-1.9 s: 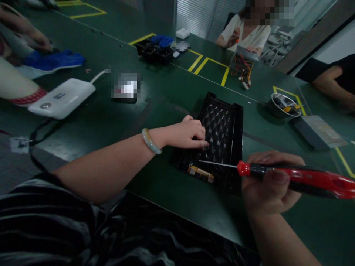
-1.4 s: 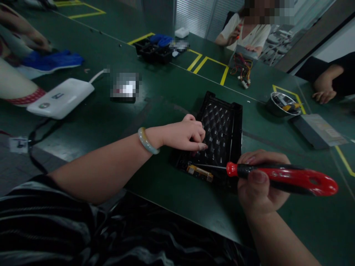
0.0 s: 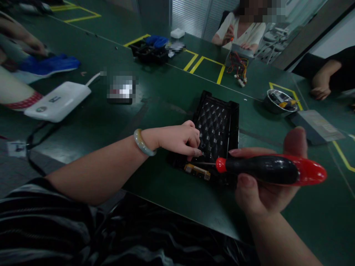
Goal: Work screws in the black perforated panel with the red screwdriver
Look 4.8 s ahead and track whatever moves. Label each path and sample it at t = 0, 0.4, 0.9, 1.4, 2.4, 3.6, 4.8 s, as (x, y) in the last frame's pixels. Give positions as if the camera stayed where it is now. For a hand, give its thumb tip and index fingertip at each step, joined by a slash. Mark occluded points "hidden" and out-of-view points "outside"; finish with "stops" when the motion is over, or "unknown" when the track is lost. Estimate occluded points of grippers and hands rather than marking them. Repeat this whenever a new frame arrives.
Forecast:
red and black screwdriver: (258, 168) (259, 168) (260, 168) (268, 167) (263, 142) (272, 142) (274, 146)
left hand: (202, 156)/(187, 161) (202, 156)/(186, 160) (202, 156)/(187, 160) (202, 156)/(186, 159) (206, 146)/(201, 145) (207, 143)/(206, 138) (210, 169)/(209, 170)
right hand: (230, 175)/(304, 135) (223, 174)/(309, 129) (229, 174)/(276, 135) (252, 166)/(286, 131) (264, 137)/(280, 127) (280, 136)/(286, 131) (267, 140)/(283, 130)

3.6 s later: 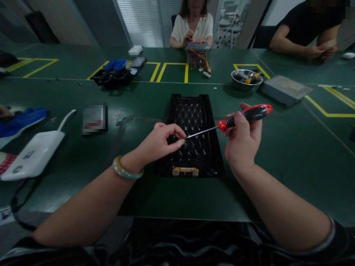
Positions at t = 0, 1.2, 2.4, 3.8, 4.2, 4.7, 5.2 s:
red and black screwdriver: (236, 121) (234, 125) (248, 139) (234, 128) (244, 114) (240, 115) (241, 123)
left hand: (184, 142)/(183, 138) (196, 165)/(196, 166) (192, 162)/(196, 165) (194, 162)/(195, 165) (194, 162)/(195, 165) (194, 161)/(199, 160) (194, 145)/(193, 141)
right hand: (238, 114)/(243, 107) (226, 122)/(237, 108) (238, 141)/(249, 116) (230, 135)/(239, 110) (244, 106)/(259, 109) (240, 107)/(254, 109) (246, 112)/(251, 110)

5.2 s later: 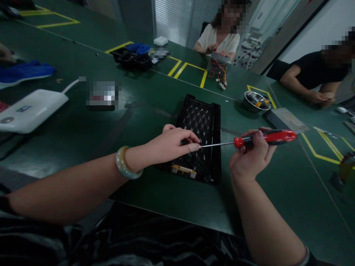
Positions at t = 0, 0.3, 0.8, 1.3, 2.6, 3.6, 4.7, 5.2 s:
red and black screwdriver: (251, 140) (254, 142) (260, 144) (252, 144) (286, 151) (271, 162) (269, 155) (274, 161)
left hand: (200, 148)/(199, 145) (199, 154)/(198, 153) (197, 157)/(199, 154) (201, 173)/(213, 166) (201, 174)/(217, 164) (200, 173)/(213, 164) stops
right hand: (259, 132)/(262, 132) (258, 137)/(263, 132) (262, 137)/(267, 135) (242, 140)/(253, 133) (284, 145)/(294, 139) (265, 156)/(271, 146) (260, 161)/(272, 136) (268, 176)/(268, 128)

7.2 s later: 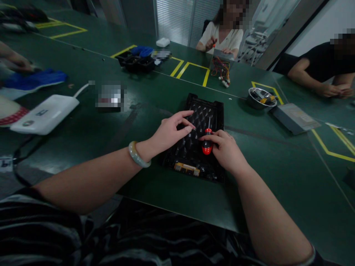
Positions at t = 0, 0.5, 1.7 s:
left hand: (192, 127)/(194, 112) (194, 129)/(195, 121) (188, 122)/(189, 117)
right hand: (213, 144)/(200, 139) (214, 142)/(200, 137) (222, 131)/(222, 121)

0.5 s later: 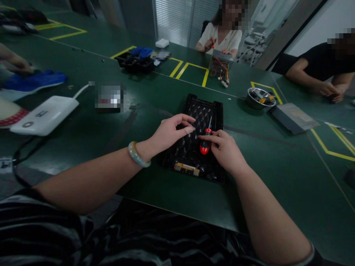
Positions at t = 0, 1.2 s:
left hand: (194, 129)/(194, 121) (188, 123)/(188, 118)
right hand: (213, 142)/(199, 137) (221, 131)/(221, 121)

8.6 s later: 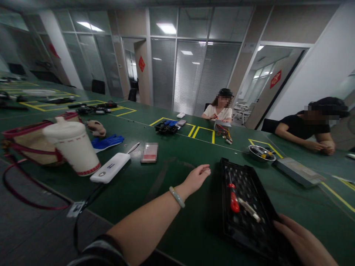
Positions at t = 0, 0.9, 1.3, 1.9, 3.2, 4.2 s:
red and black screwdriver: (233, 196) (208, 182) stops
black perforated panel: (250, 207) (217, 187) stops
small yellow circuit board with ports: (250, 211) (219, 192) (217, 209) (211, 218) (214, 224) (217, 227)
left hand: (210, 171)/(210, 166) (204, 166)/(204, 164) (204, 166)/(204, 164) (203, 167)/(205, 165) (203, 170)/(204, 165) (203, 173)/(204, 165)
right hand: (272, 216)/(264, 218) (223, 195)/(222, 192) (225, 214)/(221, 208) (217, 216)/(214, 216) (218, 218)/(216, 220) (229, 204)/(229, 202)

